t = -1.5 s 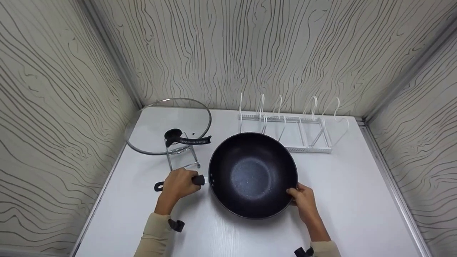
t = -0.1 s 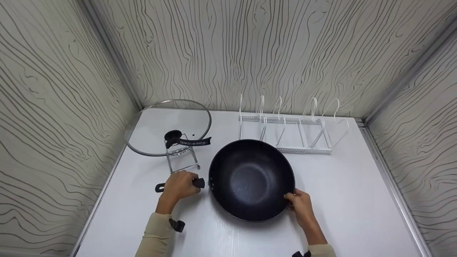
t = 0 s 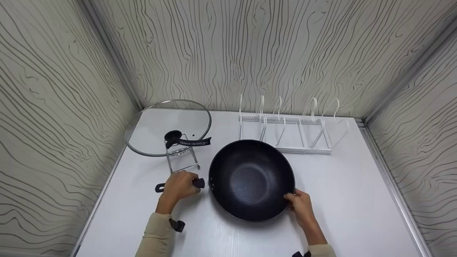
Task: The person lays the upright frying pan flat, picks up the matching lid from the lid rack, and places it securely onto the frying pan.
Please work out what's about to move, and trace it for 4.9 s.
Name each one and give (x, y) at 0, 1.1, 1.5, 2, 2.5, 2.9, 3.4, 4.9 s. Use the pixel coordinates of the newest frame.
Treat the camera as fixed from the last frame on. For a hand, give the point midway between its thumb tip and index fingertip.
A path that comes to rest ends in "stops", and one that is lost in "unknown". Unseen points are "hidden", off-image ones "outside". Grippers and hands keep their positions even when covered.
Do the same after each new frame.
left hand: (201, 193) (201, 194) (203, 193) (208, 189) (200, 175) (192, 168) (181, 163) (179, 162)
right hand: (291, 199) (292, 197) (292, 194) (300, 185) (283, 173) (264, 168) (245, 163) (207, 148)

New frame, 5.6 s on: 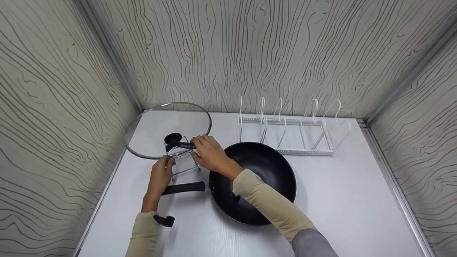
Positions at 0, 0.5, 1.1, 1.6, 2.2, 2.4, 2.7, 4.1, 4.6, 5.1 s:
glass lid with black handle: (169, 132) (169, 132) (169, 132) (169, 132) (169, 132) (169, 132) (169, 132) (168, 128) (167, 126) (167, 122)

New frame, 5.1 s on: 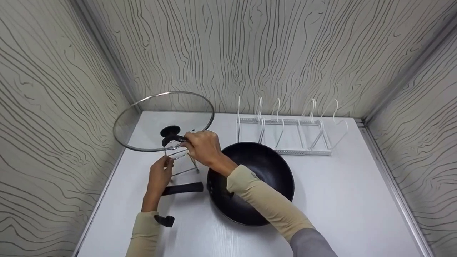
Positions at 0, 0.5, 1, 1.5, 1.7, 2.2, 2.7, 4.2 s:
glass lid with black handle: (165, 123) (167, 116) (169, 114) (174, 114) (176, 115) (181, 120) (190, 124) (218, 142)
left hand: (179, 166) (179, 167) (179, 166) (179, 165) (175, 164) (181, 176) (193, 200) (188, 198)
right hand: (190, 150) (193, 145) (194, 143) (198, 142) (200, 142) (205, 144) (214, 146) (237, 154)

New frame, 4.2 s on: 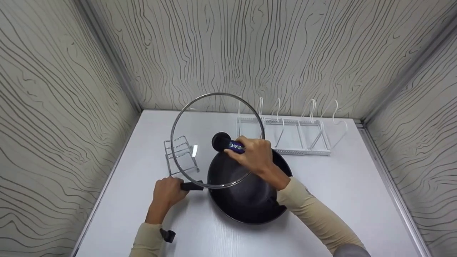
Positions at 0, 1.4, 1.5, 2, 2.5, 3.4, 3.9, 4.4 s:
glass lid with black handle: (218, 141) (242, 165) (242, 166) (245, 168) (245, 171) (248, 176) (249, 179) (248, 180)
right hand: (238, 153) (257, 169) (257, 170) (260, 171) (260, 173) (261, 176) stops

